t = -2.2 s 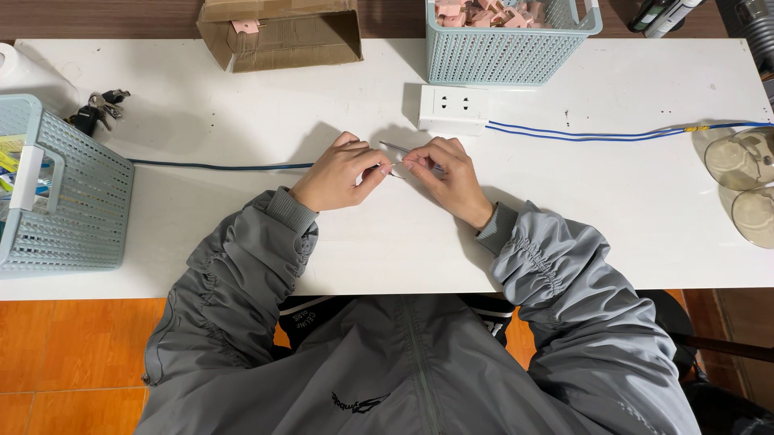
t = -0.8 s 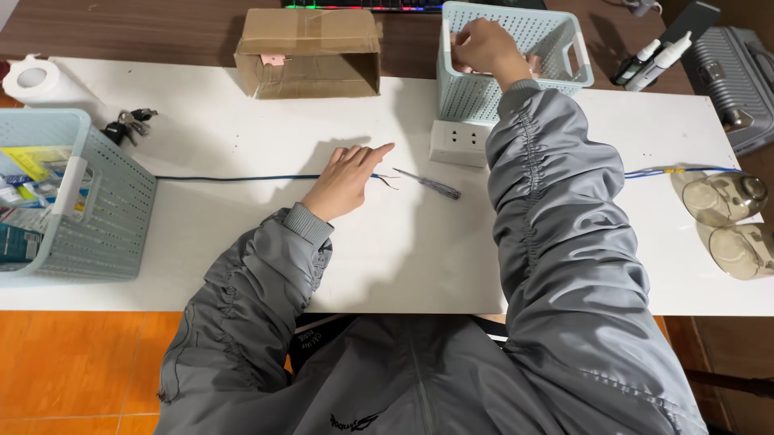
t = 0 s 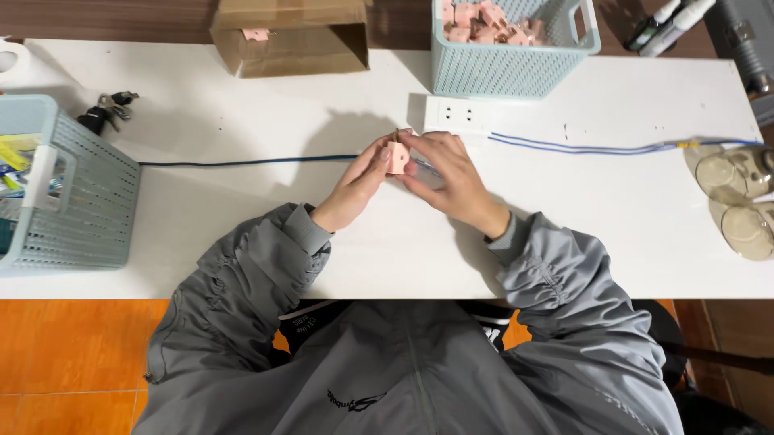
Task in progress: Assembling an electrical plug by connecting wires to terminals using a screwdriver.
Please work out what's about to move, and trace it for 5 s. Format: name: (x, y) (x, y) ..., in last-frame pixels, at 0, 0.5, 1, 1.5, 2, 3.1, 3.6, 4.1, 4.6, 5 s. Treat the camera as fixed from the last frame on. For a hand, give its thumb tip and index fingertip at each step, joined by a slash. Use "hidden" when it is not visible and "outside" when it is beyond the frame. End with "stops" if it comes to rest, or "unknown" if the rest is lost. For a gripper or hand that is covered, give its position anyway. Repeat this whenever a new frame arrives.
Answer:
clear tester screwdriver: (416, 167) (420, 166) (477, 140) (444, 160) (429, 170) (402, 177) (417, 171) (425, 171) (419, 175) (419, 173)
pink plug body: (398, 157) (368, 125) (393, 155) (407, 191) (404, 190) hidden (404, 191) stops
left hand: (390, 151)/(411, 132) (368, 135)/(359, 113) (394, 165)/(397, 142) (409, 187)/(415, 162) (409, 202)/(405, 190) (413, 198)/(401, 190) (412, 203)/(401, 187) (414, 206)/(400, 193) stops
right hand: (401, 176)/(403, 135) (428, 177)/(432, 164) (467, 144)/(465, 133) (448, 162)/(460, 141) (433, 176)/(439, 156) (401, 176)/(396, 169) (415, 172)/(410, 155) (422, 175)/(414, 151) (416, 181)/(411, 159) (422, 176)/(414, 152)

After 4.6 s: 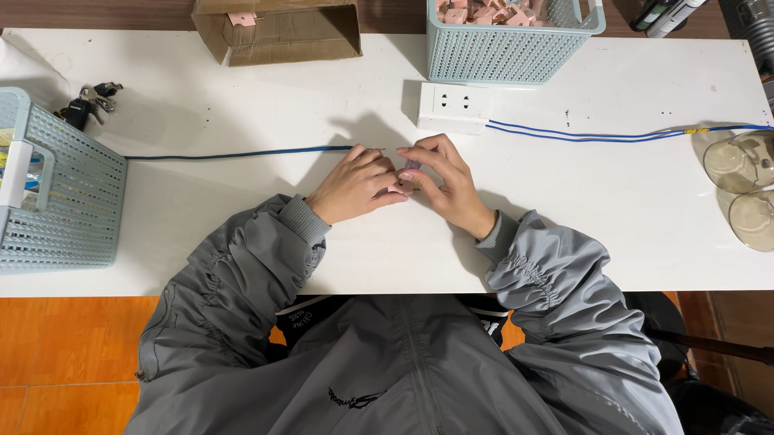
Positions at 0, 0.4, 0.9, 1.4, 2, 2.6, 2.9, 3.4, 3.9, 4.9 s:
clear tester screwdriver: (410, 167) (411, 165) (410, 167) (411, 164) (410, 167) (410, 169) (410, 167) (409, 170) (414, 167) (434, 191)
pink plug body: (400, 185) (401, 184) (400, 187) (401, 184) (401, 188) (398, 188) (402, 185) (398, 187) (401, 186) (352, 136)
left hand: (407, 198)/(394, 185) (404, 198)/(392, 184) (405, 199)/(394, 184) (404, 199)/(391, 185) (405, 198)/(394, 184) (405, 200)/(394, 183) (404, 199)/(390, 183) (405, 198)/(394, 179) (406, 195)/(395, 179) (341, 118)/(359, 118)
right hand: (408, 172)/(402, 150) (414, 168)/(406, 143) (406, 176)/(403, 150) (413, 170)/(404, 142) (408, 174)/(402, 151) (404, 178)/(398, 154) (413, 170)/(402, 150) (403, 179)/(399, 152) (412, 171)/(408, 151) (409, 187)/(398, 190)

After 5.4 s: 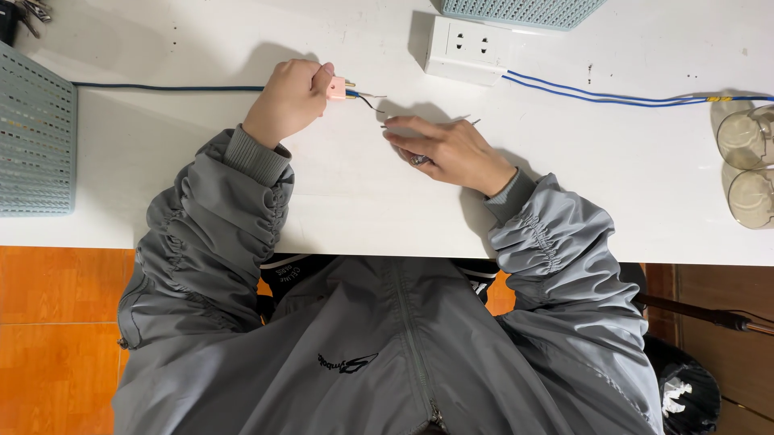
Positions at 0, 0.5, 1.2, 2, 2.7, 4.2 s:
clear tester screwdriver: (426, 155) (427, 141) (436, 141) (474, 112) (462, 81) (460, 100)
pink plug body: (337, 88) (333, 78) (401, 139) stops
pink plug cover: hidden hidden (401, 138) (439, 103) (446, 104) (446, 104)
small dark screw: (383, 126) (390, 118) (399, 106) stops
left hand: (329, 67)/(315, 104) (322, 54)/(308, 85) (353, 93)/(343, 87) (403, 156)/(401, 125) (407, 148)/(405, 132) (402, 107)/(404, 80)
right hand: (405, 148)/(387, 138) (416, 132)/(393, 118) (406, 151)/(402, 127) (442, 118)/(447, 90) (468, 100)/(452, 70) (447, 105)/(444, 90)

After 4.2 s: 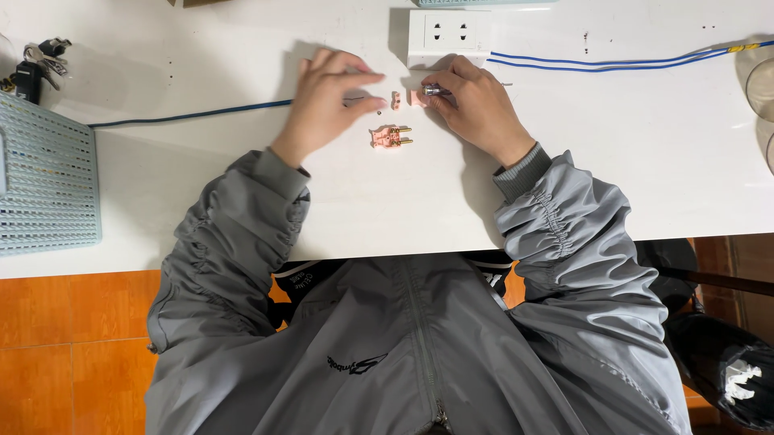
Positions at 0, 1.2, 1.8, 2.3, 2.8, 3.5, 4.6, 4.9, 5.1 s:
dark blue cable: (235, 109) (220, 116) (225, 114) (225, 114) (225, 114) (216, 117) (220, 117) (219, 111) (223, 118)
clear tester screwdriver: (440, 91) (441, 79) (428, 81) stops
brass plug pin: (403, 129) (403, 129) (402, 130) (401, 129) (398, 127) (391, 124) (400, 114) (387, 97) (391, 100)
left hand: (384, 106)/(383, 78) (327, 100)/(324, 111) (391, 155)/(387, 122) (392, 148)/(382, 129) (391, 154)/(384, 122) (385, 120)/(382, 132) (342, 109)/(330, 109) (339, 85)/(336, 97) (343, 95)/(339, 106)
right hand: (430, 97)/(426, 82) (454, 87)/(447, 72) (445, 87)/(440, 73) (406, 131)/(407, 126) (403, 130)/(409, 124) (395, 126)/(396, 123) (395, 117)/(396, 111) (383, 103)/(383, 95) (388, 101)/(389, 98)

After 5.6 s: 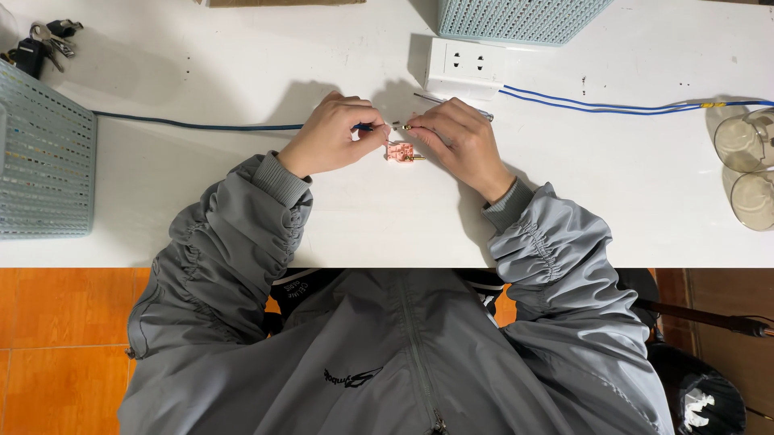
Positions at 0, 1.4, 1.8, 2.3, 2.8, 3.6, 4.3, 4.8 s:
brass plug pin: (410, 127) (407, 144) (410, 144) (409, 145) (413, 146) hidden hidden hidden
left hand: (386, 130)/(373, 142) (397, 178)/(403, 115) (394, 166)/(410, 125) (391, 160)/(396, 145) (389, 160)/(389, 154) (388, 161)/(395, 136) stops
right hand: (409, 129)/(411, 126) (408, 148)/(411, 144) (409, 148)/(412, 146) (411, 147)/(410, 145) (419, 149)/(416, 147) (407, 148)/(413, 140) stops

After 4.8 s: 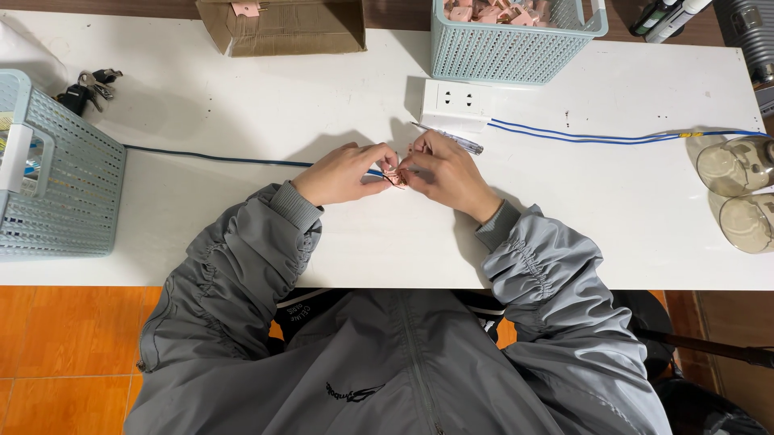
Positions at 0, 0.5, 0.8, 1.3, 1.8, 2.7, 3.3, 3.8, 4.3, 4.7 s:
left hand: (389, 185)/(392, 165) (388, 185)/(391, 166) (389, 186)/(392, 167) (388, 186)/(392, 167) (387, 185)/(391, 167) (395, 184)/(388, 178) (400, 164)/(394, 175) (398, 165)/(395, 176) (409, 174)/(402, 176) (401, 163)/(399, 170)
right hand: (401, 175)/(407, 168) (403, 172)/(408, 164) (404, 174)/(408, 167) (403, 174)/(406, 167) (399, 172)/(411, 165) (414, 182)/(419, 177) (413, 169)/(415, 165) (410, 168)/(411, 161) stops

